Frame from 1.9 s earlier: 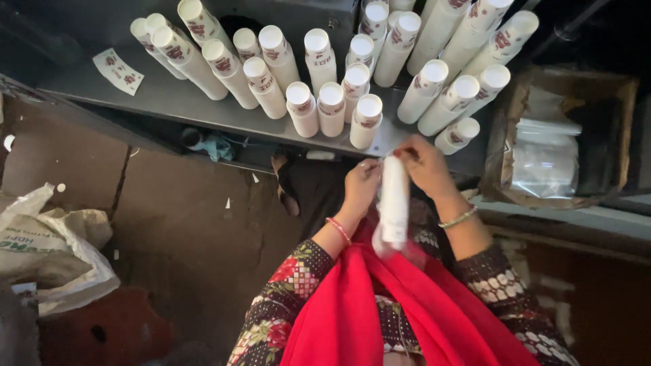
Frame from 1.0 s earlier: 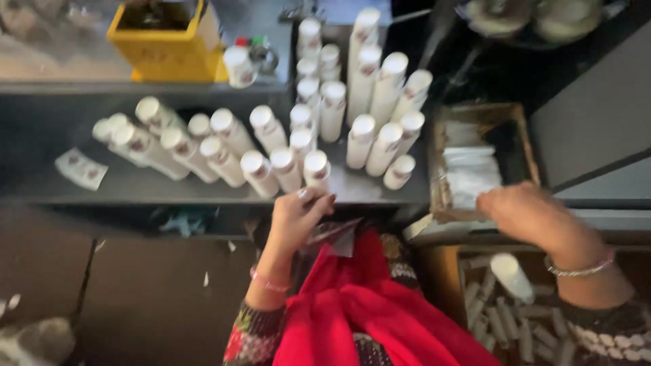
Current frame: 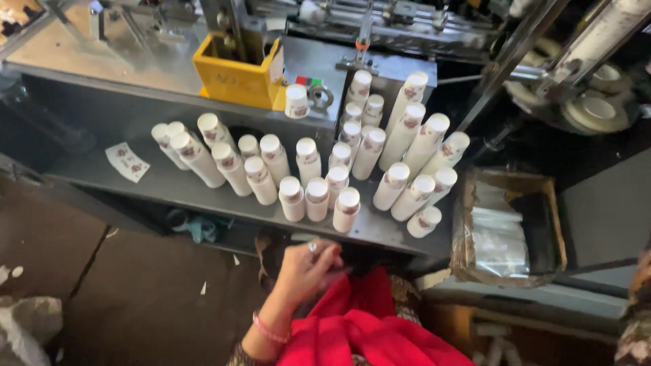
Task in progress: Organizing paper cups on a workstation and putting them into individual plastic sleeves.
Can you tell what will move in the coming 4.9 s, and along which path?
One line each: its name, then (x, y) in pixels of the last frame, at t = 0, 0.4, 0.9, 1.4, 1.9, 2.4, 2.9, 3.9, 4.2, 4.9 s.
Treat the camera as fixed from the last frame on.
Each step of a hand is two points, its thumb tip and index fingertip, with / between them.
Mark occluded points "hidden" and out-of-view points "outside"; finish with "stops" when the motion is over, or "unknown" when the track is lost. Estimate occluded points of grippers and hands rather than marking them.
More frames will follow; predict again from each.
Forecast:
stack of white paper cups: hidden (346, 279) (371, 247) (387, 241) (375, 233) (376, 217) (362, 216) (349, 224) (350, 224) (361, 200)
clear plastic sleeve: hidden hidden hidden hidden hidden hidden (370, 289) (370, 287) (373, 292) (359, 297)
left hand: (334, 250)/(338, 253) (318, 244)/(322, 226) (368, 269)/(352, 250) (385, 260)/(375, 244) (379, 259)/(363, 243) (369, 252)/(365, 251) (375, 241)/(375, 248) (376, 241)/(374, 255) (377, 241)/(376, 253) (363, 248)/(363, 249)

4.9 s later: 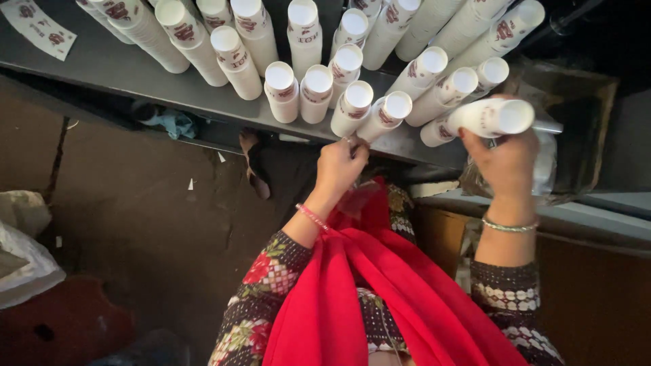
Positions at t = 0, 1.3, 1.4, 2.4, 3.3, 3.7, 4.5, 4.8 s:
stack of white paper cups: (438, 132) (406, 120) (405, 119) (392, 112) stops
stack of white paper cups: (442, 98) (442, 98) (442, 98) (442, 103) (427, 126) (417, 130) stops
clear plastic sleeve: (356, 198) (369, 189) (369, 188) (371, 199) (387, 198) (373, 208) (379, 210) (406, 213)
left hand: (367, 144)/(366, 144) (382, 142)/(374, 150) (386, 139)/(381, 152) (387, 144)/(383, 163) (418, 145)/(407, 160) (407, 158)/(393, 168) (366, 144)/(377, 153) (369, 150)/(371, 151)
right hand: (459, 130)/(487, 108) (404, 128)/(423, 95) (402, 127)/(422, 99) (461, 93)/(489, 79) (432, 134)/(456, 109) (487, 75)/(516, 63) (384, 203)/(388, 180) (414, 197)/(415, 210)

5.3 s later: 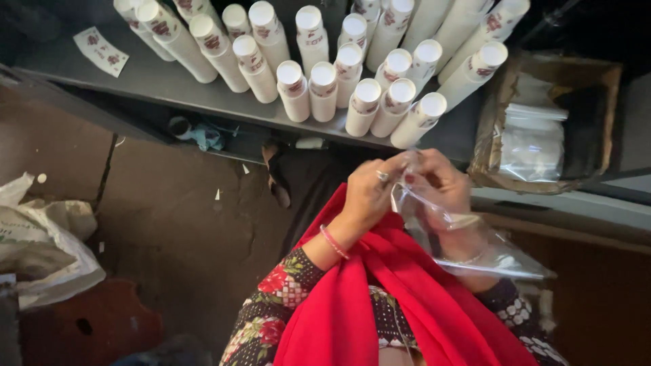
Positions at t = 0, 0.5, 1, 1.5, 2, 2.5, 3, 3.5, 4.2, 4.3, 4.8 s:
stack of white paper cups: (418, 121) (418, 121) (421, 123) (410, 211) (423, 223) hidden hidden hidden hidden hidden hidden
stack of white paper cups: (471, 77) (471, 77) (471, 77) (471, 77) (471, 77) (471, 77) (471, 77) (471, 77) (423, 116) (426, 115) (429, 116)
clear plastic sleeve: (463, 236) (508, 248) (473, 69) (410, 198) (427, 216) hidden hidden hidden hidden hidden hidden
clear plastic sleeve: hidden hidden hidden hidden hidden (513, 128) (533, 114) (433, 186) (395, 188) (402, 185) (417, 182)
left hand: (398, 172)/(406, 156) (424, 201)/(417, 200) (403, 125)/(404, 123) (410, 143)/(412, 138) (443, 200)/(439, 188) (401, 158)/(401, 162) (417, 151)/(422, 151) (413, 134)/(408, 145) (407, 142)/(393, 153) (412, 138)/(396, 150) (418, 134)/(411, 145)
right hand: (417, 171)/(415, 171) (421, 174)/(423, 177) (440, 105)/(438, 89) (421, 167)/(421, 155) (444, 223)/(454, 208) (524, 102)/(523, 102) (542, 105)/(544, 97) (471, 138)/(472, 139) (428, 117)/(448, 99) stops

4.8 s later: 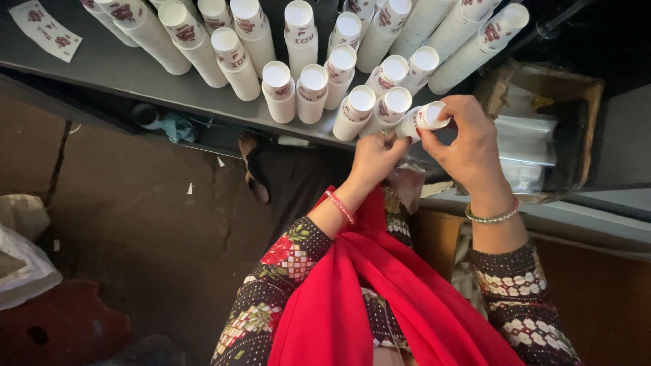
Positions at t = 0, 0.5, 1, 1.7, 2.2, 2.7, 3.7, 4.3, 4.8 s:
stack of white paper cups: (420, 121) (411, 122) (411, 122) (411, 122) (397, 193) (429, 223) (381, 228) (378, 224) (374, 222)
clear plastic sleeve: (406, 187) (395, 198) (422, 215) (452, 173) (400, 203) (432, 209) (377, 228) (374, 224) (370, 222)
left hand: (408, 138)/(399, 148) (403, 183)/(399, 179) (406, 189)/(421, 172) (410, 162)/(416, 160) (376, 159)/(376, 157) (421, 213)/(427, 175) (377, 208)/(405, 164) (371, 202)/(398, 159) (366, 199)/(390, 155)
right hand: (423, 129)/(444, 111) (517, 16)/outside (432, 194)/(436, 193) (446, 137)/(448, 136) (407, 146)/(408, 142) (481, 153)/(486, 146) (421, 191)/(426, 184) (408, 198)/(418, 178) (398, 207)/(412, 171)

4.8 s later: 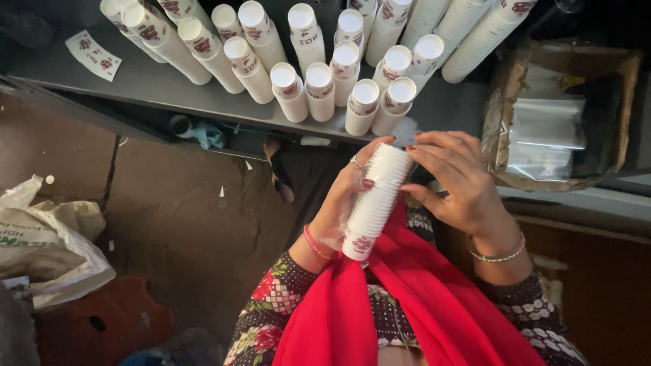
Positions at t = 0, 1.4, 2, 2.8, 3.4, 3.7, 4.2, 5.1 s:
stack of white paper cups: (376, 201) (371, 193) (369, 188) (367, 184) (382, 232) (389, 234) (396, 232) (393, 221)
clear plastic sleeve: (374, 203) (368, 196) (366, 192) (364, 188) (382, 234) (391, 233) (402, 223) (398, 214)
left hand: (369, 180)/(393, 139) (359, 175)/(381, 128) (357, 170)/(376, 124) (353, 166)/(369, 120) (384, 257)/(389, 233) (362, 259)/(373, 240) (392, 222)/(411, 214) (400, 194)/(412, 201)
right hand: (401, 188)/(412, 151) (391, 197)/(394, 153) (385, 201)/(390, 153) (379, 212)/(378, 166) (410, 219)/(392, 197) (387, 259)/(373, 238) (437, 216)/(434, 204) (437, 208)/(430, 201)

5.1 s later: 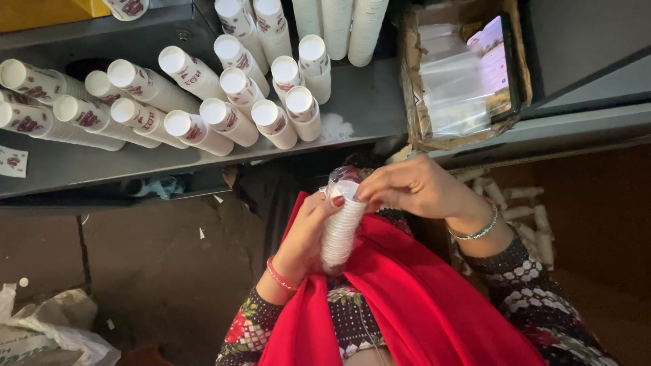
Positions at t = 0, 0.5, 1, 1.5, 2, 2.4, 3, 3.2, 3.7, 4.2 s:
stack of white paper cups: (303, 114) (303, 114) (303, 114) (303, 114) (303, 114) (303, 114) (310, 159) (309, 167) (312, 187) (301, 204)
stack of white paper cups: (342, 226) (345, 222) (339, 223) (329, 228) (419, 191) hidden hidden hidden hidden hidden
clear plastic sleeve: (343, 219) (345, 216) (343, 212) (329, 228) (416, 193) hidden hidden hidden hidden hidden
small bunch of nested paper cups: hidden hidden (376, 122) (367, 93) stops
left hand: (339, 198)/(356, 198) (345, 201)/(358, 195) (343, 200)/(354, 191) (324, 195)/(335, 196) (319, 185)/(336, 194) (295, 161)/(305, 168) (328, 173)/(314, 156) (331, 180)/(317, 162) (329, 199)/(314, 181) (327, 206)/(303, 177)
right hand: (375, 202)/(366, 197) (374, 202)/(371, 195) (380, 143)/(384, 137) (358, 163)/(358, 141) (451, 200)/(461, 195) (450, 126)/(447, 114) (327, 185)/(325, 160) (337, 181)/(331, 148) (342, 186)/(342, 154) (336, 197)/(334, 158)

